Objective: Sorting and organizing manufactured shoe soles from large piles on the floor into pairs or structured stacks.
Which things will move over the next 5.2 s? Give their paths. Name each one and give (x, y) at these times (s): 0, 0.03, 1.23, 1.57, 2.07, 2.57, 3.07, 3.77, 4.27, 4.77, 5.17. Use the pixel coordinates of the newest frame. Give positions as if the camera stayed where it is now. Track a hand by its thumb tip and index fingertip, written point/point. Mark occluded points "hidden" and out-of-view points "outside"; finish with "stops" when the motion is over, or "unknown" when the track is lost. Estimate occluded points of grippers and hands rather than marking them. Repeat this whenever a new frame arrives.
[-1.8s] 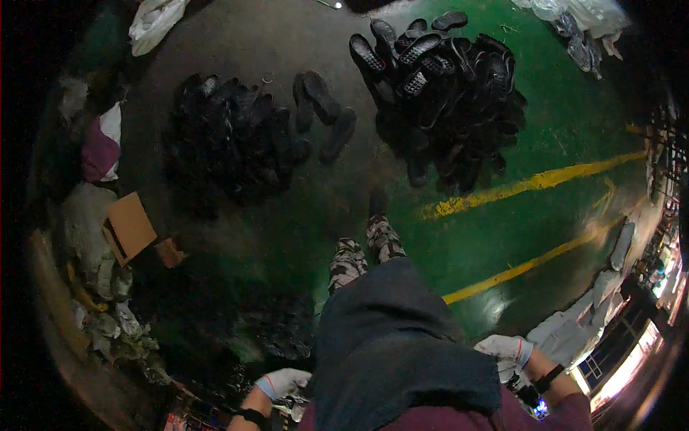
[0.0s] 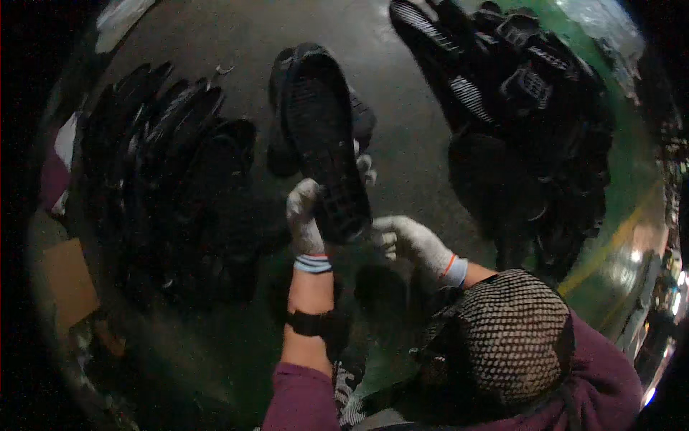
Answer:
black rubber shoe sole: (326, 145) (324, 151) (432, 45) hidden hidden hidden hidden hidden hidden hidden hidden
black rubber shoe sole: (361, 119) (361, 119) (361, 119) (295, 94) (333, 71) (295, 114) (441, 21) hidden hidden hidden hidden
black rubber shoe sole: (280, 116) (280, 116) (280, 116) (280, 116) (273, 96) (251, 103) (225, 113) (209, 142) (311, 68) hidden hidden
left hand: (340, 195)/(347, 159) (332, 187)/(351, 155) (282, 164)/(281, 148) (288, 155)/(277, 138) (297, 142)/(266, 117) (285, 137)/(265, 124) (244, 124)/(251, 108) (208, 192)/(231, 143) (237, 176)/(226, 169) (211, 224)/(199, 216) (214, 221)/(198, 213)
right hand: (389, 236)/(377, 235) (388, 226)/(375, 227) (443, 62)/(432, 59) (310, 143)/(326, 88) (385, 102)/(351, 93) (356, 131)/(320, 125) (515, 60)/(457, 21) (309, 145)/(277, 162) (356, 105)/(351, 99) (320, 134)/(296, 132) (275, 186)/(262, 184)

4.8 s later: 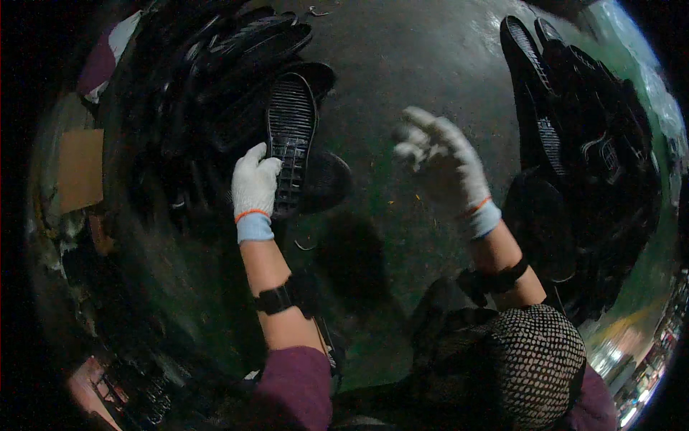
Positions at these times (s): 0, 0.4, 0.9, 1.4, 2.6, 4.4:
black rubber shoe sole: (289, 142) (294, 140) (411, 149) (435, 155) hidden hidden
black rubber shoe sole: hidden hidden (255, 108) (275, 110) (434, 146) hidden
left hand: (270, 161)/(259, 146) (283, 160)/(263, 144) (299, 132)/(282, 120) (251, 124)/(240, 110) (289, 155)/(306, 119) (180, 24)/(167, 11)
right hand: (440, 122)/(412, 108) (372, 153)/(353, 143) (452, 134)/(396, 131) (473, 128)/(424, 124) (436, 140)/(435, 124) (386, 126)/(385, 115)

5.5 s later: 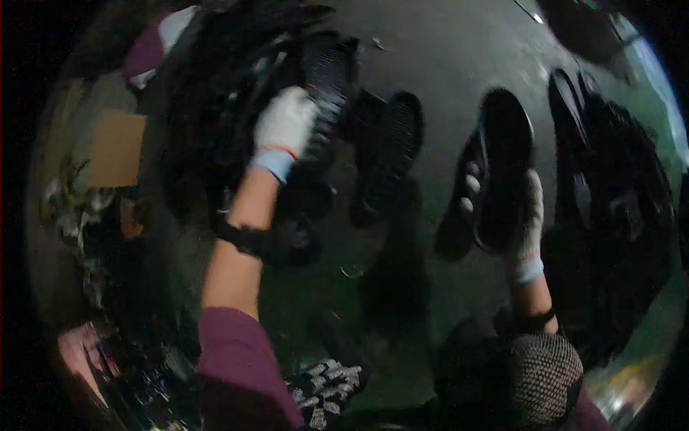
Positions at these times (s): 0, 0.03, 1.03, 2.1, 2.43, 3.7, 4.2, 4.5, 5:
black rubber shoe sole: hidden hidden (508, 152) (508, 152) (508, 152) (519, 194) (505, 211) (497, 219) (472, 223)
black rubber shoe sole: (504, 169) (506, 175) (500, 183) (471, 126) (446, 142) (476, 177) (459, 211) stops
black rubber shoe sole: hidden hidden (254, 36) (389, 131) (423, 128) hidden hidden hidden hidden
black rubber shoe sole: (325, 95) (342, 101) (371, 132) stops
left hand: (312, 103)/(300, 95) (314, 112)/(302, 103) (274, 55)/(252, 61) (397, 154)/(385, 131) (434, 191)/(425, 177) (471, 204)/(458, 165) (239, 132)/(266, 97) (188, 208)/(194, 189) (251, 211)/(242, 198)
right hand: (536, 170)/(487, 156) (536, 172)/(488, 158) (527, 183)/(488, 173) (475, 158)/(482, 127) (453, 194)/(476, 158) (518, 202)/(538, 194) (500, 223)/(531, 199) (492, 227)/(514, 198) (430, 174)/(425, 167)

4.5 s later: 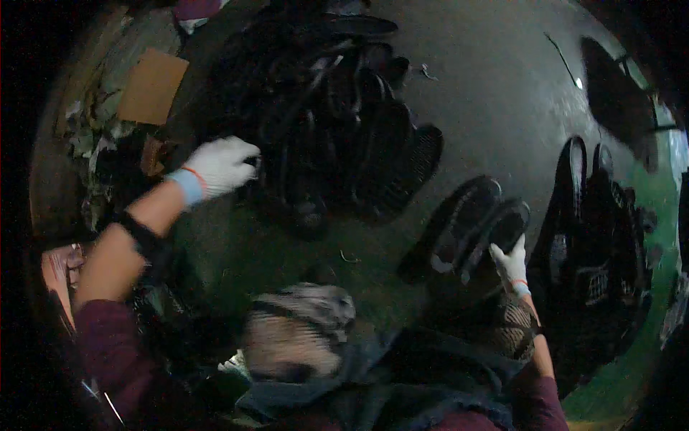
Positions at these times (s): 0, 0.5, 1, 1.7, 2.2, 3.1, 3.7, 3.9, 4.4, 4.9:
black rubber shoe sole: (496, 239) (477, 239) stops
black rubber shoe sole: hidden (260, 172) (265, 166) (308, 165) (314, 181) (342, 192) (463, 225) (518, 247) (486, 231) (487, 244)
black rubber shoe sole: hidden hidden hidden (293, 116) (324, 173) (372, 147) hidden hidden hidden hidden
left hand: (248, 169)/(252, 152) (290, 179)/(283, 166) (325, 174)/(329, 168) (289, 118)/(279, 105) (320, 213)/(325, 192) (364, 199)/(375, 190) (436, 208)/(444, 179) (455, 253)/(478, 238) (430, 254)/(451, 243) (424, 234)/(432, 200)
right hand: (490, 244)/(515, 226) (456, 194)/(453, 186) (347, 193)/(357, 177) (343, 198)/(360, 188) (362, 201)/(353, 186) (362, 194)/(404, 180) (480, 215)/(493, 206) (534, 245)/(551, 247) (490, 231)/(506, 229) (493, 253)/(520, 254)

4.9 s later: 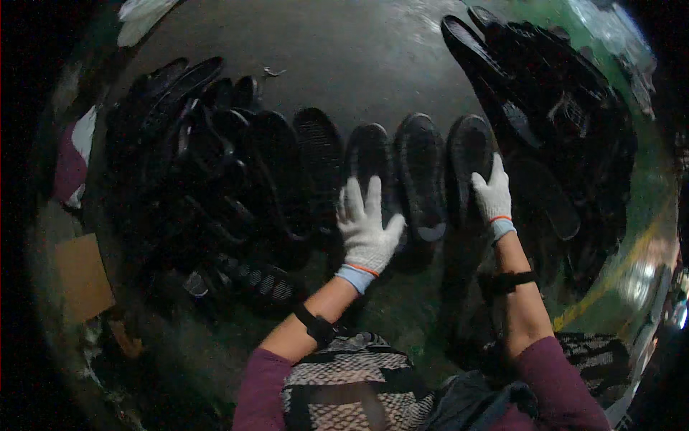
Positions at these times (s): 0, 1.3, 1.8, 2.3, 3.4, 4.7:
black rubber shoe sole: (281, 172) (302, 135) (289, 145) (265, 160) (428, 150) (417, 144)
black rubber shoe sole: (470, 169) (451, 150) stops
black rubber shoe sole: hidden (192, 150) (217, 154) (230, 170) hidden hidden
left hand: (398, 219)/(375, 179) (200, 153)/(182, 161) (196, 183)/(207, 174) (260, 234)/(280, 228) (233, 196)/(216, 183) (150, 108)/(145, 102)
right hand: (475, 175)/(498, 153) (338, 159)/(324, 144) (329, 123)/(283, 126) (262, 233)/(276, 171) (429, 144)/(451, 124) (331, 165)/(283, 179)

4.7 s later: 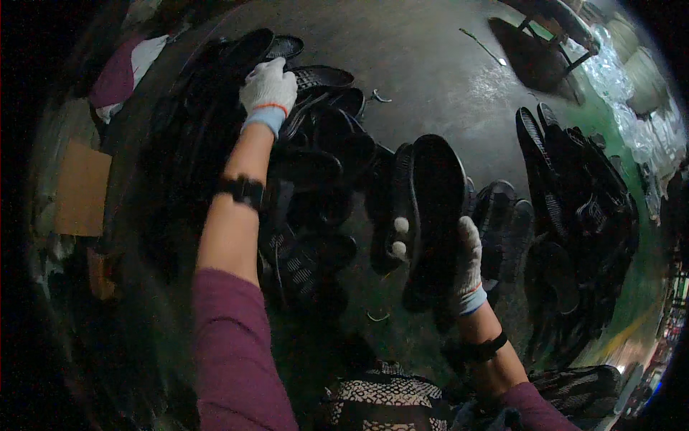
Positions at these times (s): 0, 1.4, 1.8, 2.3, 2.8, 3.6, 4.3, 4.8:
black rubber shoe sole: (436, 213) (456, 190) (471, 222) (529, 229) (513, 231) (516, 221) stops
black rubber shoe sole: (310, 79) (436, 162) hidden hidden hidden hidden hidden hidden
black rubber shoe sole: hidden (275, 92) (275, 92) (275, 92) (296, 92) (428, 151) (523, 171) (420, 117)
black rubber shoe sole: hidden hidden hidden hidden hidden (267, 117) (259, 136) (391, 135)
left hand: (288, 72)/(281, 63) (431, 218)/(445, 218) (454, 234)/(462, 211) (488, 171)/(492, 147) (310, 100)/(302, 86) (387, 132)/(378, 110) (225, 138)/(219, 134) (370, 143)/(377, 146)
right hand: (473, 216)/(419, 209) (448, 226)/(479, 203) (492, 245)/(517, 204) (538, 236)/(542, 221) (514, 242)/(529, 224) (433, 163)/(431, 147) (530, 187)/(496, 157) (419, 176)/(463, 130)

